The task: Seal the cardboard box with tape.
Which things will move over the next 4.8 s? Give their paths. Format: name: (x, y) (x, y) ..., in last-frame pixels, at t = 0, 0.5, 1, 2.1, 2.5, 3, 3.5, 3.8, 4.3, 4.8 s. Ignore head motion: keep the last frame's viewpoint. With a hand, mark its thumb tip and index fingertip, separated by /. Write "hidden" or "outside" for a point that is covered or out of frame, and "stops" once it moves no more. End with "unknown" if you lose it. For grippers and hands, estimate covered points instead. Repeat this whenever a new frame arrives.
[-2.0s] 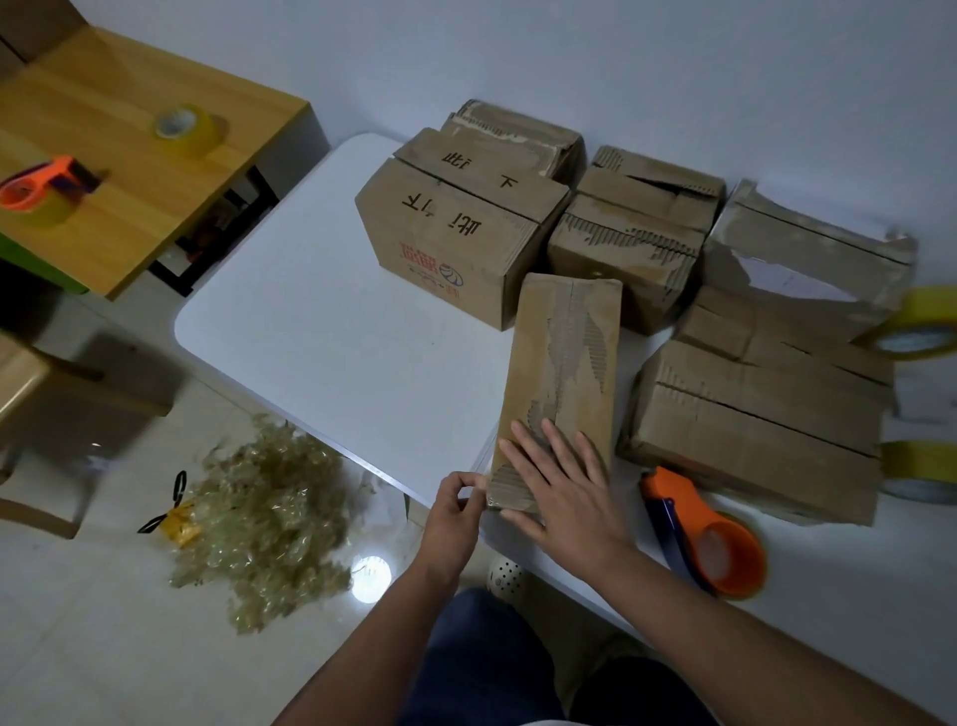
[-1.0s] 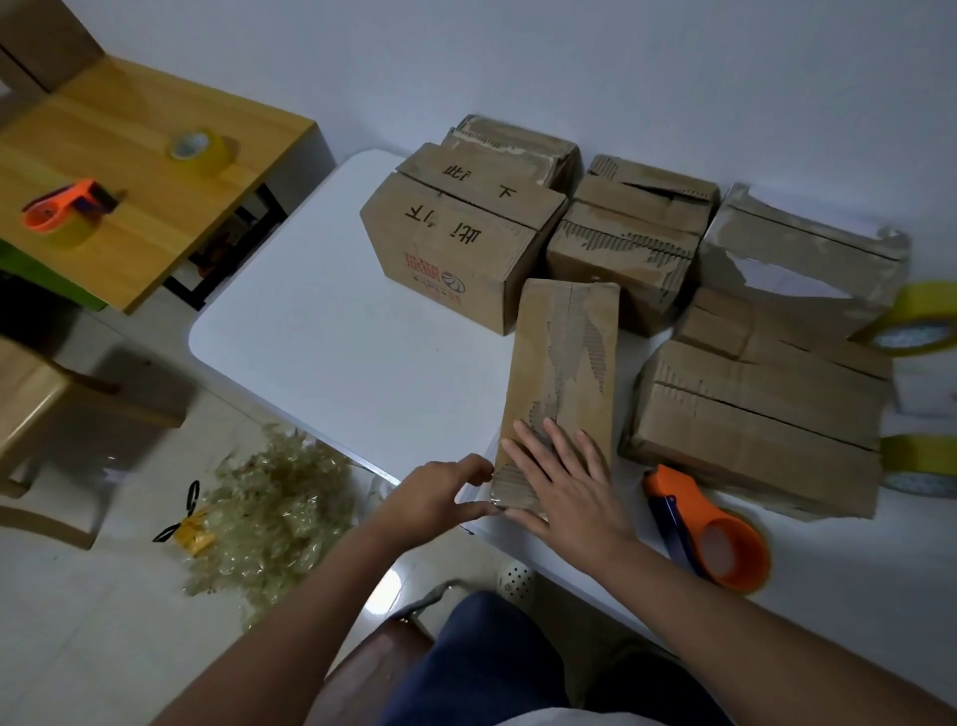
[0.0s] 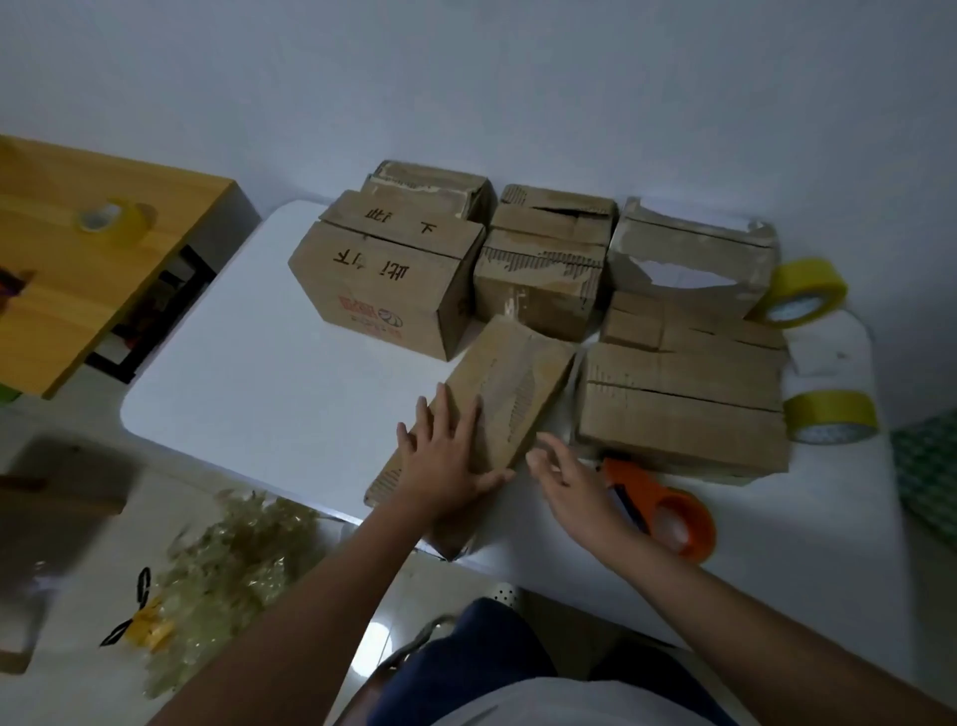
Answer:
long narrow cardboard box: (481, 419) (407, 430) (422, 450) (540, 418) (529, 398) (523, 399) (534, 407) stops
orange and blue tape dispenser: (661, 510) (661, 510) (661, 510) (661, 510) (648, 500) (661, 511) (670, 524) (665, 556) (673, 537) (642, 532)
left hand: (513, 469)/(475, 392) (443, 451)/(419, 408) (467, 470)/(461, 420) (553, 528)/(535, 450) (523, 509)/(516, 439) (518, 509)/(502, 444) (601, 482)/(626, 424) (593, 485)/(626, 430) (582, 463)/(595, 464) (562, 497)/(574, 507)
right hand: (530, 454)/(533, 432) (526, 424)/(532, 408) (518, 415)/(522, 402) (601, 511)/(594, 499) (624, 513)/(654, 523) (679, 514)/(682, 516) (679, 523)/(688, 524) (686, 540)/(693, 541) (702, 510)/(708, 534) (660, 502)/(666, 519)

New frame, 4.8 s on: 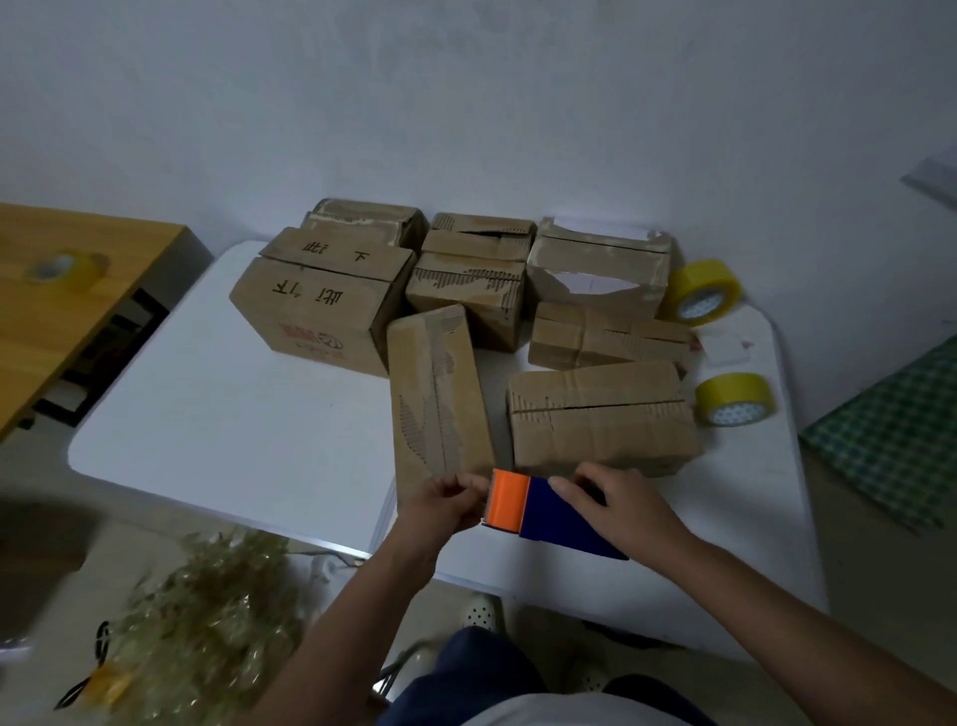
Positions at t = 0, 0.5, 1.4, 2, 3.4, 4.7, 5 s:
long narrow cardboard box: (440, 404) (440, 404) (440, 404) (414, 409) (412, 406) (420, 401) (425, 400)
orange and blue tape dispenser: (553, 513) (585, 494) (561, 477) (513, 513) (518, 515) (544, 520) (634, 523)
left hand: (478, 487)/(491, 496) (380, 490)/(387, 493) (376, 501)/(382, 503) (367, 490)/(346, 493) (443, 479)/(450, 441) (486, 489)/(485, 485) (485, 488)/(482, 487)
right hand: (556, 480)/(570, 498) (570, 472)/(595, 471) (534, 452)/(568, 445) (493, 481)/(526, 483) (503, 486)/(535, 498) (544, 494)/(569, 502) (629, 515)/(654, 506)

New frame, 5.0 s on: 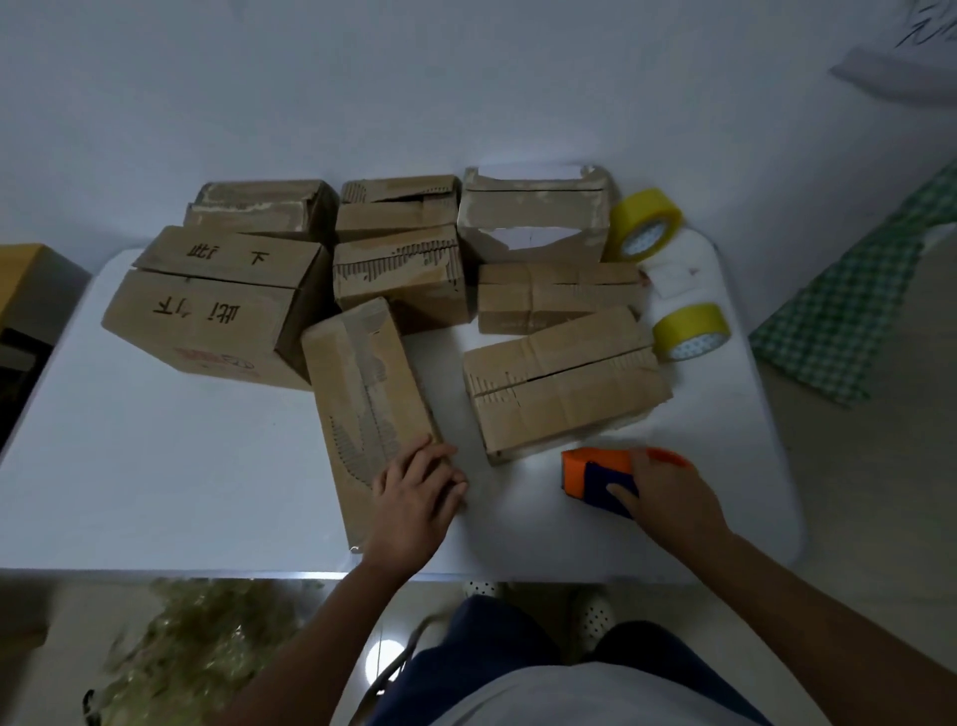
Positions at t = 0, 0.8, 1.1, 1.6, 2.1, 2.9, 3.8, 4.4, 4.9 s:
orange and blue tape dispenser: (616, 479) (636, 483) stops
left hand: (460, 485)/(457, 483) (465, 491)/(458, 477) (457, 483)/(457, 464) (434, 513)/(426, 457) (438, 521)/(428, 455) (436, 527)/(429, 457) (367, 450)/(377, 429) (327, 564)/(338, 559) (343, 544)/(347, 548)
right hand: (610, 476)/(633, 459) (542, 503)/(528, 483) (476, 490)/(473, 474) (493, 484)/(485, 484) (482, 476)/(478, 484) (463, 477)/(464, 471) (467, 506)/(457, 484) (368, 548)/(354, 482) (374, 544)/(360, 480)

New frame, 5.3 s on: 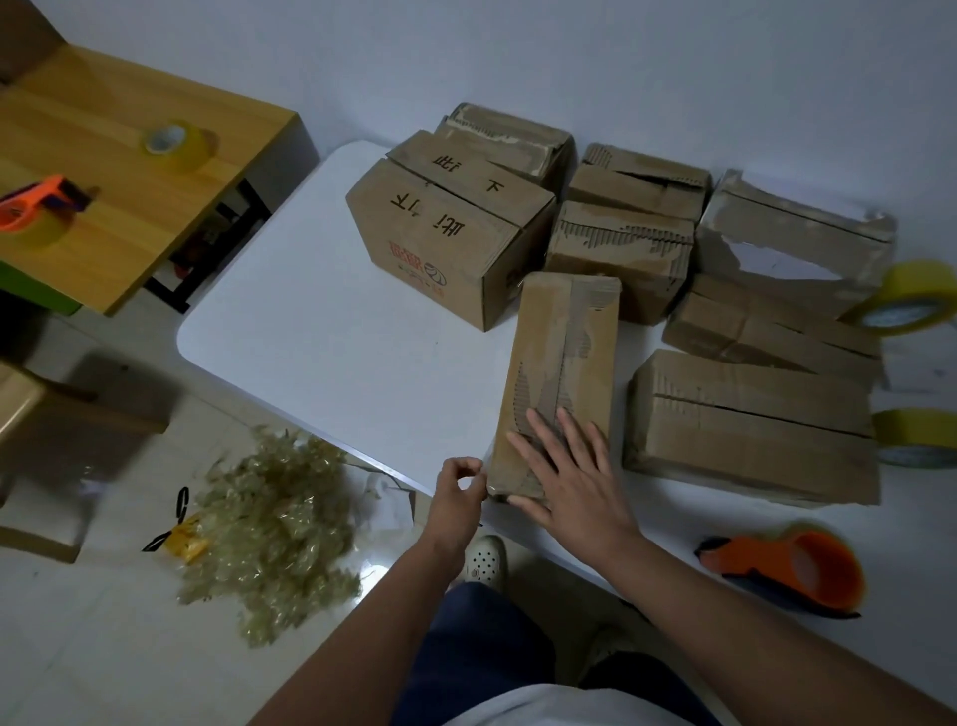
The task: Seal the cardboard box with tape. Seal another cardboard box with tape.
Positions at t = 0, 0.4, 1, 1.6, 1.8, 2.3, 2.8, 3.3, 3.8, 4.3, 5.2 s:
long narrow cardboard box: (558, 382) (557, 381) (557, 381) (509, 391) (456, 389) (383, 351) (312, 285) (296, 208) stops
cardboard box with black Chinese characters: (450, 226) (450, 226) (450, 226) (450, 226) (450, 226) (450, 226) (450, 226) (450, 226) (437, 239) (470, 339) (521, 366)
left hand: (483, 470)/(481, 469) (481, 501)/(509, 476) (496, 487)/(482, 452) (548, 453)/(526, 370) (456, 440)/(487, 375) (460, 418)/(432, 357) (322, 357)/(329, 306) (321, 254)/(321, 239) (366, 222)/(348, 203) (384, 302)/(376, 303) (522, 368)/(521, 344)
right hand: (513, 493)/(520, 430) (515, 493)/(519, 430) (512, 492)/(518, 433) (560, 422)/(583, 380) (574, 387)/(603, 352) (485, 377)/(486, 359) (416, 370)/(416, 333) (481, 296)/(486, 279) (486, 264)/(506, 256) (555, 363)/(557, 384) (741, 588)/(785, 549)

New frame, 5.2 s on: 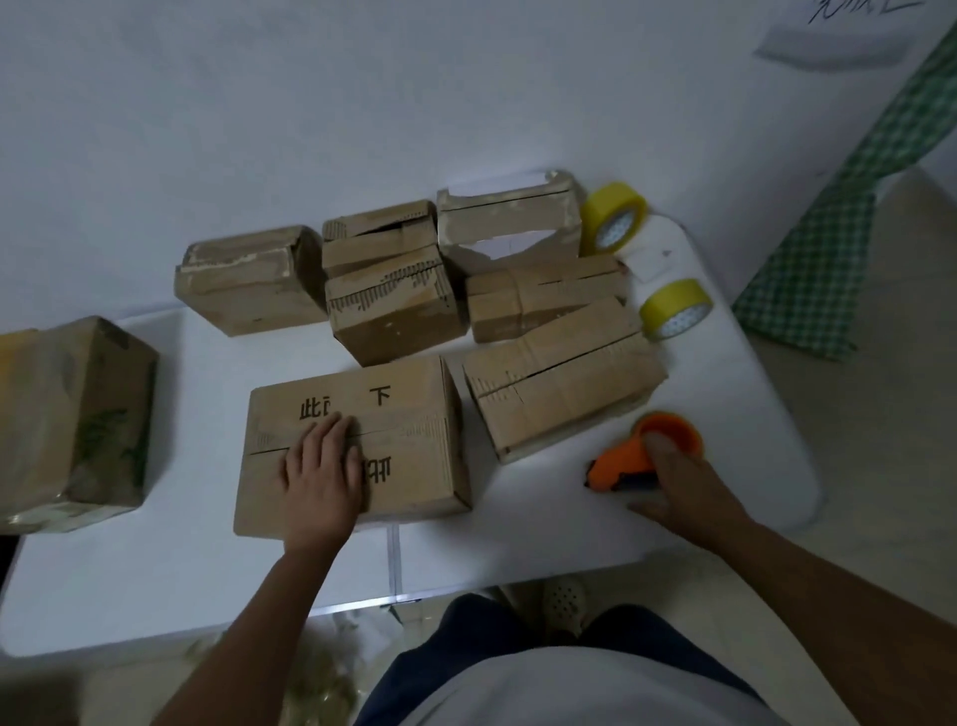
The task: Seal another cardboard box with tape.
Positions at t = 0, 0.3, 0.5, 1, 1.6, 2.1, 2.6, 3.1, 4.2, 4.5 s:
orange and blue tape dispenser: (644, 454) (591, 457) (500, 426) (331, 409) (332, 412) (350, 413) (358, 415) (360, 418) (369, 425) (412, 431)
cardboard box with black Chinese characters: (356, 446) (353, 445) (351, 447) (342, 456) (342, 456) (342, 456) (342, 456) (342, 456) (290, 455) (295, 452)
left hand: (353, 449)/(346, 427) (354, 449)/(347, 426) (354, 451)/(349, 429) (244, 399)/(283, 408) (254, 411)/(271, 417) (175, 459)/(188, 455) (247, 466)/(259, 470) (252, 465)/(260, 482) (213, 416)/(235, 425) (213, 416)/(197, 405)
right hand: (629, 502)/(640, 449) (606, 470)/(615, 460) (516, 423)/(519, 413) (312, 383)/(340, 392) (299, 383)/(335, 394) (310, 392)/(344, 396) (308, 394)/(346, 388) (309, 397)/(350, 389) (321, 399)/(367, 402) (368, 406)/(417, 416)

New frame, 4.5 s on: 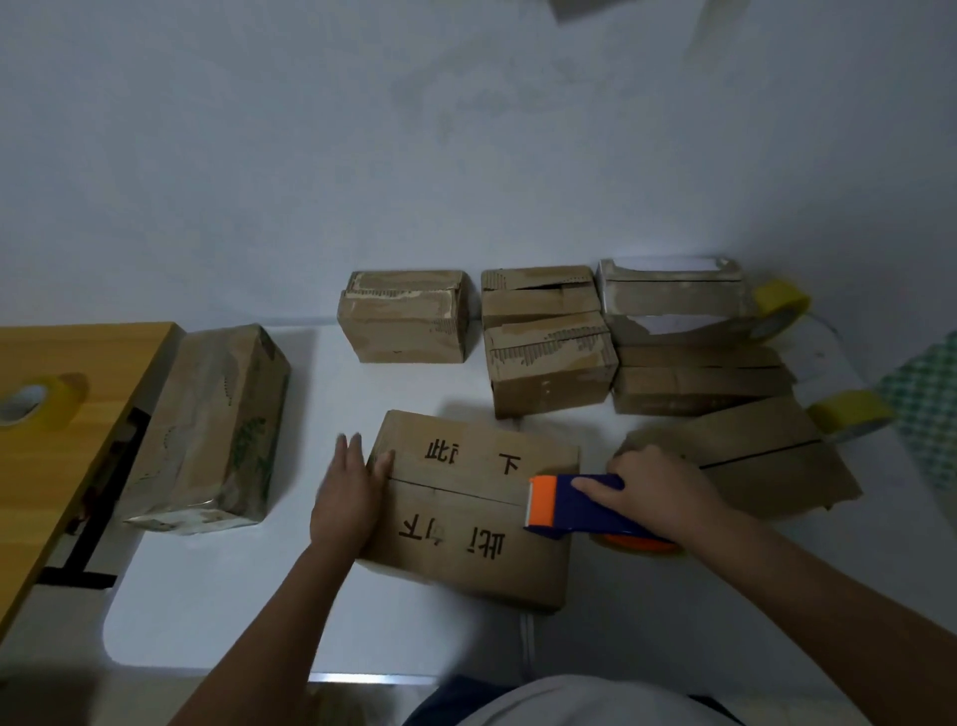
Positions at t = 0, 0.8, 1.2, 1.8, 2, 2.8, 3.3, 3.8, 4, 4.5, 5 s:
orange and blue tape dispenser: (594, 507) (493, 504) (542, 534) (572, 545) (560, 541) (556, 519) (536, 469) (506, 455) (496, 471) (499, 487) (553, 486)
cardboard box with black Chinese characters: (470, 507) (391, 477) (395, 480) (401, 476) (401, 473) (397, 457) (403, 434) (427, 424) stops
left hand: (382, 451)/(358, 434) (411, 458)/(386, 418) (437, 456)/(418, 410) (469, 472)/(460, 425) (498, 489)/(469, 439) (447, 543)/(451, 463) (414, 525)/(427, 462) (441, 490)/(447, 446) (414, 441)/(444, 453) (430, 471)/(455, 476) (321, 500)/(333, 501)
right hand: (570, 477)/(612, 495) (487, 472)/(524, 494) (534, 502)/(565, 527) (574, 514)/(601, 536) (558, 523)/(568, 512) (572, 535)/(564, 490) (557, 481)/(556, 446) (519, 423)/(523, 425) (505, 437)/(513, 442) (496, 454)/(506, 453) (535, 457)/(553, 463)

